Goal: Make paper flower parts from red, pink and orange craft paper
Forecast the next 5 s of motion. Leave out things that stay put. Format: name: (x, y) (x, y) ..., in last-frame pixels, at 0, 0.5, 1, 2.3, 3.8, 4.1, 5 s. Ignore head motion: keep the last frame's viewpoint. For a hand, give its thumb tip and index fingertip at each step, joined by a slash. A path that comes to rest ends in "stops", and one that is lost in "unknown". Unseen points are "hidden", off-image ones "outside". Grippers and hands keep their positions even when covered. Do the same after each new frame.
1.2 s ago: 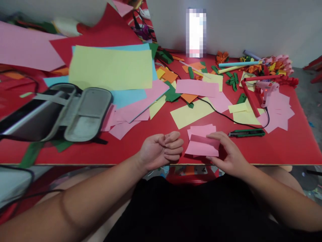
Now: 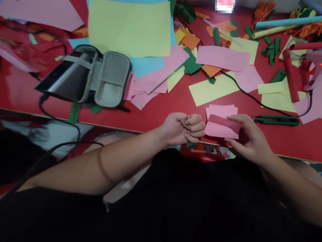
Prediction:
pink hot glue gun: (313, 67) (313, 67) (313, 67) (313, 67) outside outside (253, 117)
creased pink paper square: (222, 126) (223, 126) (221, 125) (221, 122) (222, 118) stops
left hand: (188, 127)/(182, 121) (186, 126)/(185, 120) (189, 119)/(184, 116) (204, 116)/(202, 117) (211, 118)/(207, 121) (216, 108)/(208, 110) (216, 110)/(211, 112)
right hand: (225, 137)/(226, 118) (225, 137)/(226, 119) (225, 136)/(225, 118) (226, 134)/(225, 115) outside/(319, 79) unknown

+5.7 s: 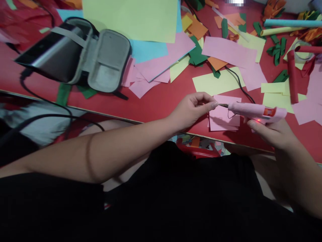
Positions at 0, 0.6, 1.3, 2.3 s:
left hand: (220, 104)/(214, 106) (222, 109)/(212, 108) (221, 111)/(213, 110) (221, 112)/(214, 111)
right hand: (243, 125)/(233, 107) (243, 122)/(233, 112) (243, 125)/(235, 118) (242, 125)/(232, 114)

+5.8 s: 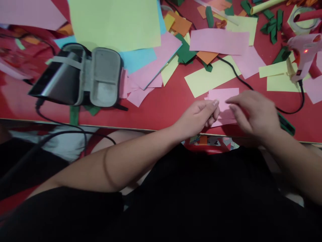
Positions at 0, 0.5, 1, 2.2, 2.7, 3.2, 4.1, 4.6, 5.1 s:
left hand: (228, 94)/(214, 119) (232, 102)/(219, 124) (233, 105)/(217, 126) (227, 108)/(210, 125) (227, 106)/(212, 124) (223, 114)/(208, 126) (223, 113)/(213, 128) (219, 109)/(211, 124) (217, 104)/(208, 118)
right hand: (237, 101)/(231, 99) (225, 107)/(216, 111) (226, 108)/(220, 114) (226, 114)/(218, 109) (228, 112)/(221, 104) (225, 115)/(222, 117) (251, 94)/(254, 117) (242, 105)/(245, 113) (240, 139)/(222, 137)

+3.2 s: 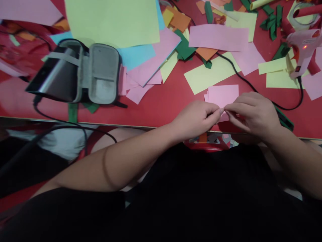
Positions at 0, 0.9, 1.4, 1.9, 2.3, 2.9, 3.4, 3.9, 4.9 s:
left hand: (223, 110)/(208, 123) (223, 109)/(213, 124) (219, 106)/(211, 121) (216, 100)/(208, 114) (213, 100)/(215, 104) (207, 83)/(208, 101) (216, 106)/(216, 91) (217, 123)/(223, 94) (215, 113)/(217, 90)
right hand: (225, 111)/(222, 114) (251, 89)/(254, 112) (242, 100)/(245, 108) (240, 135)/(222, 133) (257, 91)/(249, 93) (258, 96)/(251, 100) (267, 91)/(266, 88) (225, 112)/(221, 94) (275, 78)/(268, 63)

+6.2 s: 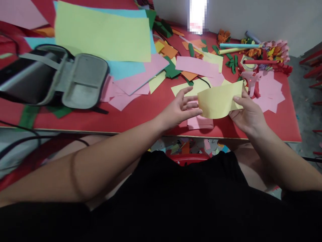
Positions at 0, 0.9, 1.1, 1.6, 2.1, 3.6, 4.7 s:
yellow paper strip: (220, 100) (211, 95) (214, 91) (214, 87) (211, 94) (196, 64) (196, 64)
orange paper piece: (189, 76) (189, 76) (189, 76) hidden hidden (190, 78) (211, 102)
left hand: (200, 111)/(196, 89) (189, 91)/(186, 95) (188, 93)/(187, 93) (176, 91)/(181, 85) (182, 92)/(183, 90) (189, 85)/(191, 80) (198, 100)/(196, 98)
right hand: (229, 94)/(225, 82) (231, 99)/(234, 98) (236, 96)/(233, 99) (248, 99)/(238, 90) (233, 97)/(232, 96) (219, 106)/(216, 103) (215, 101)/(219, 106)

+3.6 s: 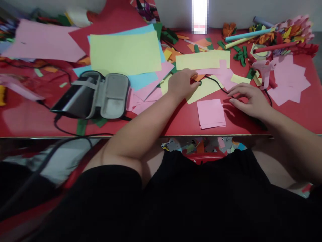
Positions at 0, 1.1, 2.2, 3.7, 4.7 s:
green utility knife: (261, 122) hidden (248, 113) (253, 120) (259, 110)
orange paper piece: (198, 77) (220, 100) (229, 110) (231, 119) (229, 124)
left hand: (198, 85)/(198, 79) (207, 98)/(206, 97) (223, 123)/(223, 119) (217, 144)/(225, 133) (216, 121)/(219, 118)
right hand: (229, 102)/(226, 99) (225, 98)/(230, 102) (251, 122)/(255, 117) (253, 123)/(246, 121) (234, 130)/(229, 133)

